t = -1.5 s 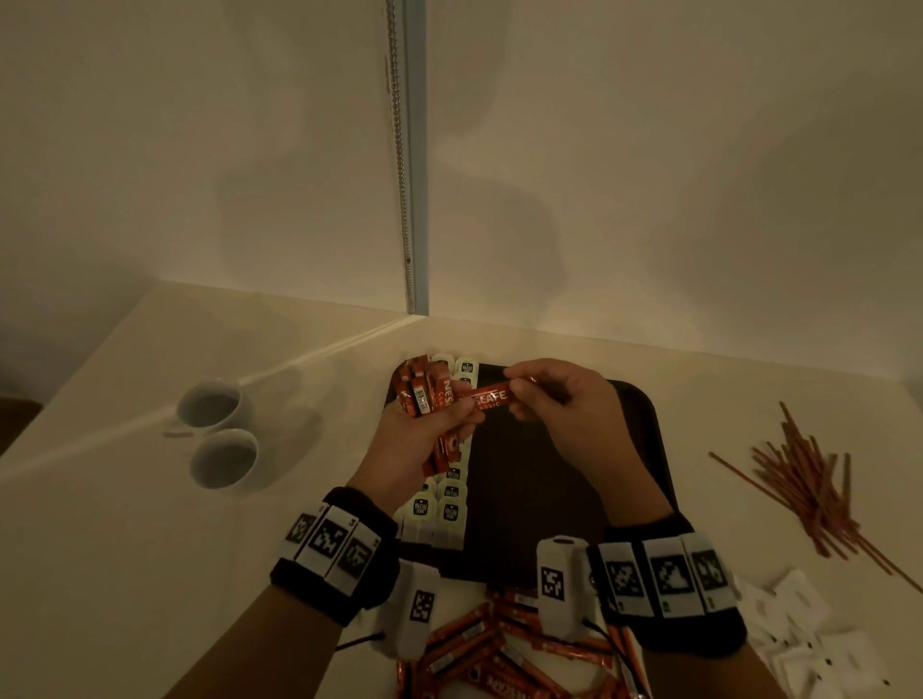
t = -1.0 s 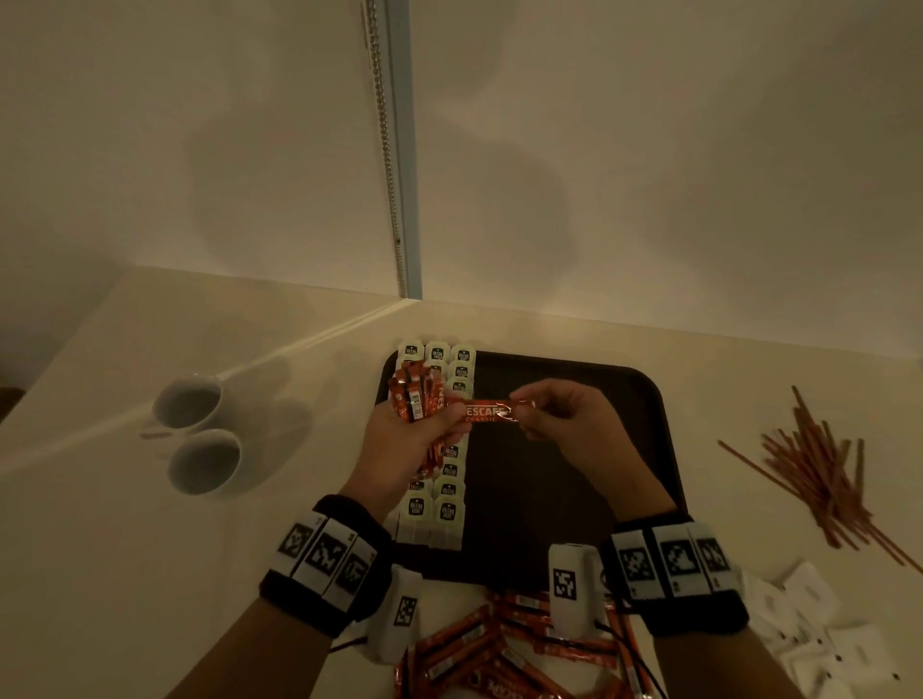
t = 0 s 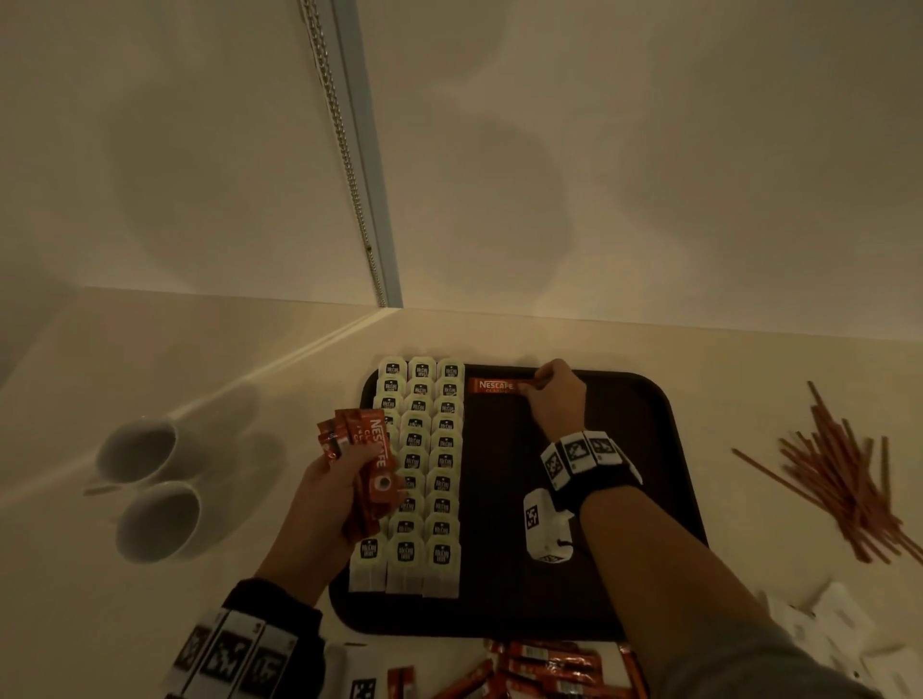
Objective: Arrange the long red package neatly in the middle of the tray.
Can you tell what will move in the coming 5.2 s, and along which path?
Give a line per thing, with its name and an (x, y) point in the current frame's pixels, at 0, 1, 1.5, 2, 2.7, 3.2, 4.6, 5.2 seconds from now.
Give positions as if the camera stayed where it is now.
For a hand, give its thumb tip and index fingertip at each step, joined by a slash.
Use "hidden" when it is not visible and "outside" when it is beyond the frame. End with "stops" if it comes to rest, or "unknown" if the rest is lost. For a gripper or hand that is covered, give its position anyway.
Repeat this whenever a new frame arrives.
bunch of red Nescafe sachets: (362, 461) (394, 434) (386, 436) (358, 455) (368, 459) (384, 443) (362, 450) (351, 463)
red Nescafe sachet: hidden (469, 400) (458, 419) (507, 401) (494, 387) stops
red Nescafe sachet: hidden hidden hidden hidden hidden (400, 418) (497, 399) (495, 397)
left hand: (377, 443)/(386, 443) (432, 420)/(437, 409) (422, 427)/(424, 413) (383, 441)/(380, 450) (370, 446)/(380, 436) (401, 424)/(405, 419) (383, 408)/(394, 429) (362, 439)/(364, 432)
right hand: (522, 384)/(537, 377) (483, 396)/(473, 378) (493, 411)/(485, 400) (534, 402)/(533, 392) (518, 389)/(521, 380) (513, 368)/(517, 365) (528, 408)/(527, 398) (523, 398)/(526, 389)

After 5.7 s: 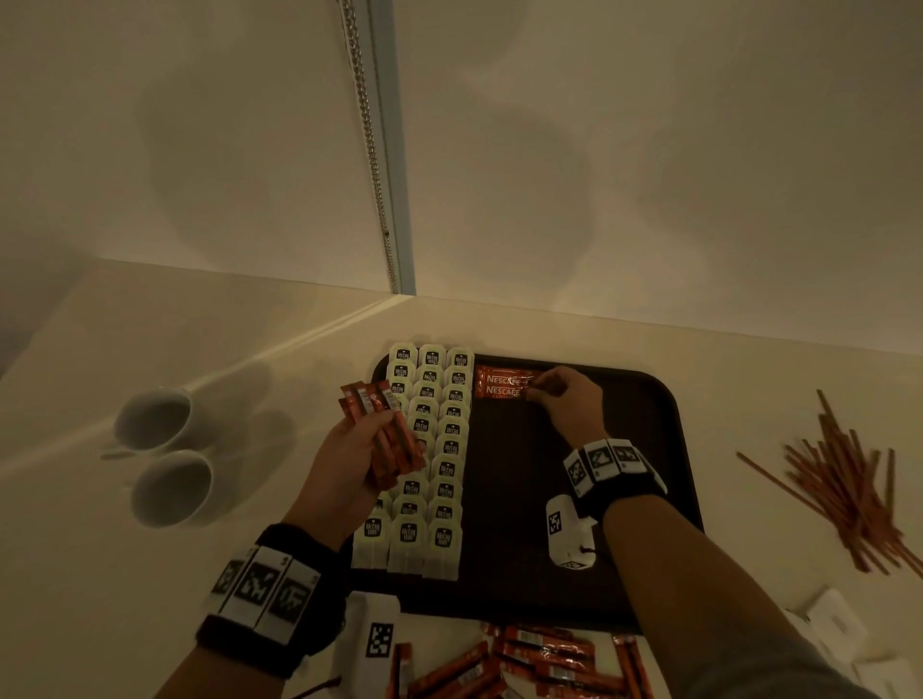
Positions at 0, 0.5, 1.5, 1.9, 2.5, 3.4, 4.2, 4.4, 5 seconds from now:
bunch of red Nescafe sachets: (382, 431) (393, 429) (388, 414) (377, 418) (379, 412) (374, 428) (379, 436) (384, 438) (401, 401)
red Nescafe sachet: hidden hidden (426, 390) (431, 406) (456, 411) (504, 401) (503, 394) (502, 394) hidden
left hand: (390, 410)/(400, 411) (400, 410)/(406, 403) (396, 377)/(412, 376) (423, 410)/(419, 403) (425, 405)/(430, 398) (380, 403)/(398, 411) (380, 409)/(401, 413) (388, 408)/(408, 416) (422, 377)/(438, 374)
right hand: (529, 392)/(537, 383) (529, 389)/(537, 381) (469, 408)/(462, 395) (477, 424)/(471, 404) (481, 409)/(475, 391) (528, 402)/(526, 392) (528, 396)/(533, 382) (526, 392)/(532, 380) (432, 416)/(441, 402)

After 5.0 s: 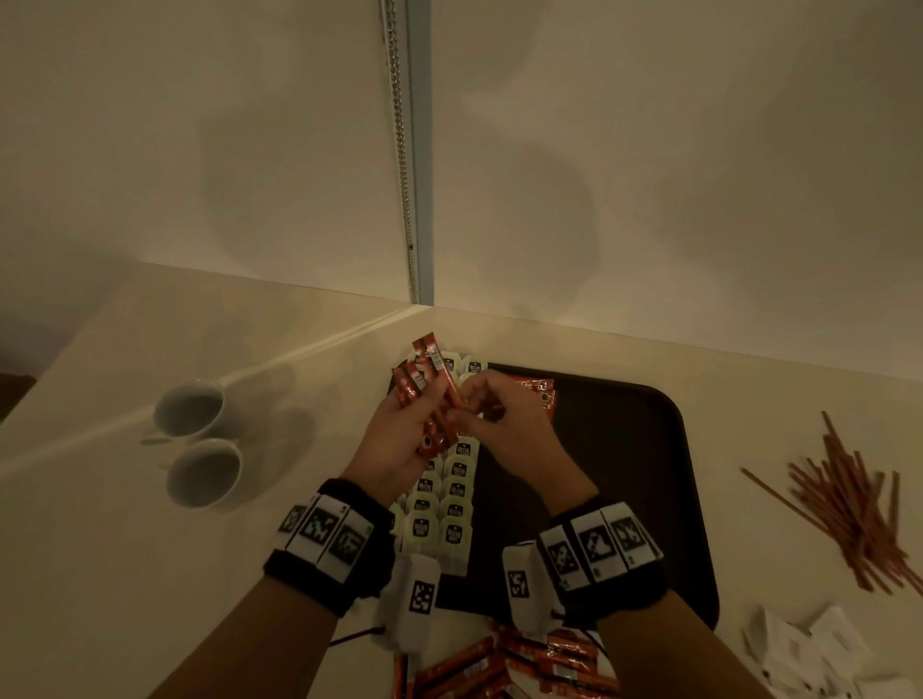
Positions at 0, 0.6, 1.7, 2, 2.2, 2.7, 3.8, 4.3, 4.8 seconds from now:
bunch of red Nescafe sachets: (421, 399) (406, 408) (414, 399) (387, 410) (391, 421) (388, 418) (390, 427) hidden hidden
red Nescafe sachet: (440, 372) (469, 390) (482, 411) (527, 418) (518, 427) (515, 404) hidden hidden hidden
red Nescafe sachet: hidden hidden hidden hidden hidden hidden (445, 408) (459, 419) (473, 428)
left hand: (442, 377)/(456, 376) (439, 392)/(442, 385) (454, 395)/(458, 387) (407, 391)/(411, 407) (404, 402)/(408, 409) (405, 405)/(407, 409) (422, 389)/(436, 395) (443, 420)/(450, 411) (449, 423)/(451, 418)
right hand: (449, 414)/(459, 401) (482, 401)/(492, 372) (516, 415)/(509, 403) (559, 427)/(559, 417) (541, 434)/(543, 423) (536, 406)/(543, 398) (470, 429)/(469, 424) (484, 401)/(485, 387) (500, 428)/(497, 412)

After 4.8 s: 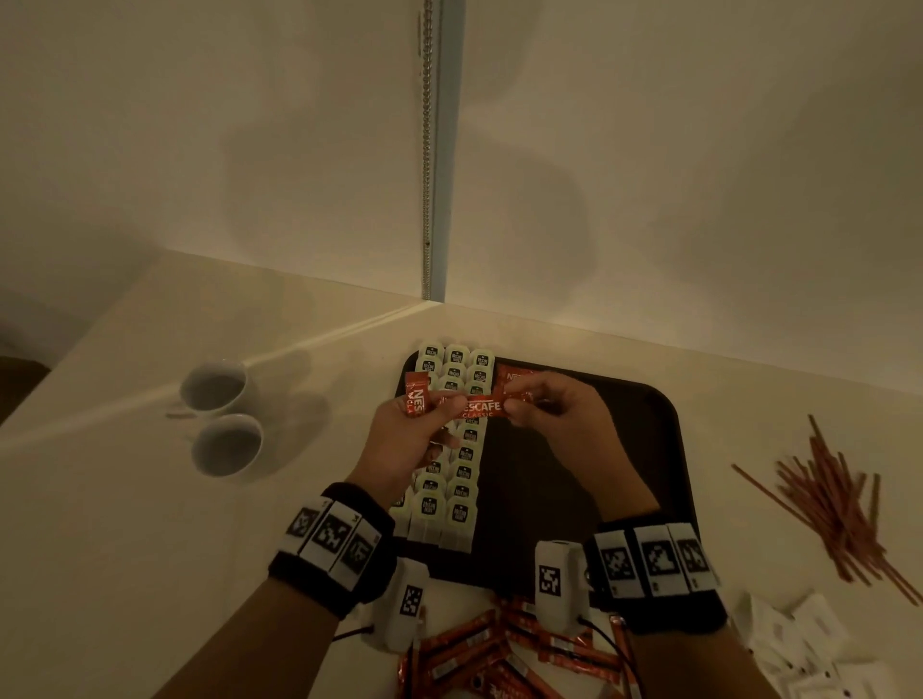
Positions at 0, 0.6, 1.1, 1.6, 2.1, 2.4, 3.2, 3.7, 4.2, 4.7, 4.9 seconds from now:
red Nescafe sachet: (485, 406) (521, 416) (520, 404) (518, 407) hidden hidden hidden (520, 400) stops
red Nescafe sachet: (420, 411) (411, 420) (406, 423) (405, 416) (440, 384) (452, 383) (479, 406) (522, 409) stops
left hand: (463, 401)/(464, 397) (431, 393)/(443, 401) (425, 394)/(441, 403) (407, 396)/(421, 402) (436, 373)/(442, 367) (450, 394)/(439, 363) (466, 402)/(469, 383) (431, 416)/(443, 412) (295, 545)/(315, 542) (289, 555)/(309, 552) (289, 554)/(309, 551)
right hand: (510, 406)/(508, 392) (546, 420)/(549, 410) (543, 405)/(547, 397) (541, 407)/(550, 396) (504, 384)/(503, 379) (487, 380)/(488, 369) (516, 410)/(516, 398) (550, 413)/(550, 405) (542, 421)/(545, 413) (545, 416)/(551, 408) (542, 414)/(547, 406)

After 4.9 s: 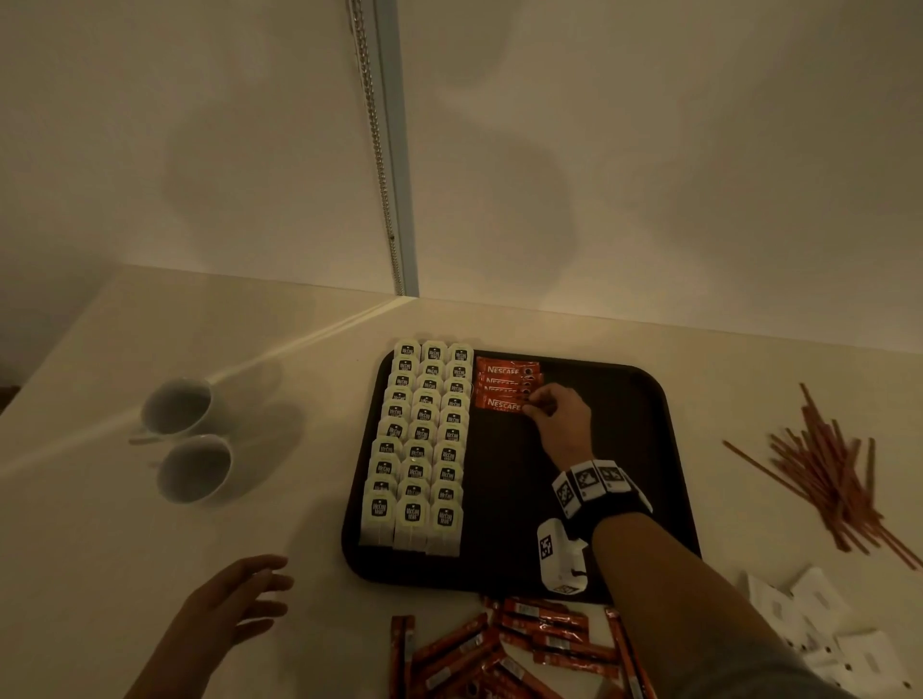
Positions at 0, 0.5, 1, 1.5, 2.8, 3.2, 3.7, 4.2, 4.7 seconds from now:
handful of red Nescafe sachets: (545, 625) (545, 625) (530, 626) (526, 631) (575, 486) (507, 424) (504, 400) (455, 415) (408, 404)
left hand: (266, 578)/(288, 573) (258, 594)/(280, 588) outside outside (477, 643)/(477, 643) (500, 498)/(514, 503) (465, 422)/(490, 420) (455, 398)/(484, 407) (430, 389)/(437, 398)
right hand: (526, 407)/(531, 398) (524, 405)/(535, 393) (529, 679)/(527, 605) (502, 679)/(520, 622) (564, 489)/(543, 497) (494, 434)/(466, 418) (481, 434)/(471, 420) (461, 435)/(451, 450) (508, 404)/(510, 395)

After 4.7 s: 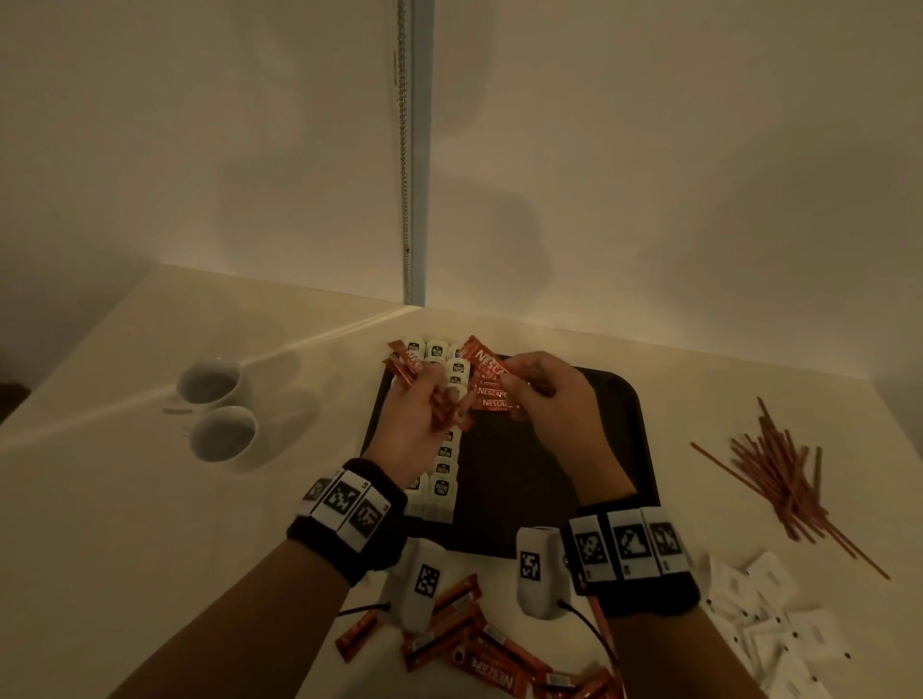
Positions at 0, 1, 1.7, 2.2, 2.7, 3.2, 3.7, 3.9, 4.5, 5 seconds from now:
handful of red Nescafe sachets: (418, 380) (414, 370) (370, 396) (361, 402) (375, 398) (386, 397) (405, 407) (406, 403) (397, 387) (378, 405)
red Nescafe sachet: (487, 362) (480, 383) (501, 420) (498, 407) (497, 408) hidden hidden hidden hidden (496, 403)
red Nescafe sachet: hidden hidden hidden hidden (403, 384) (432, 368) (454, 394) (455, 386) (474, 390) (502, 422)
left hand: (441, 362)/(447, 368) (453, 363)/(451, 362) (387, 387)/(379, 391) (373, 398)/(376, 393) (405, 390)/(406, 389) (413, 371)/(418, 374) (433, 393)/(441, 398) (435, 391)/(442, 395) (426, 375)/(430, 382) (386, 400)/(388, 397)
right hand: (506, 372)/(508, 364) (506, 387)/(500, 375) (527, 424)/(530, 414) (525, 409)/(531, 394) (522, 400)/(532, 388) (464, 377)/(458, 373) (475, 363)/(469, 365) (482, 359)/(477, 355) (504, 389)/(500, 380) (520, 428)/(523, 419)

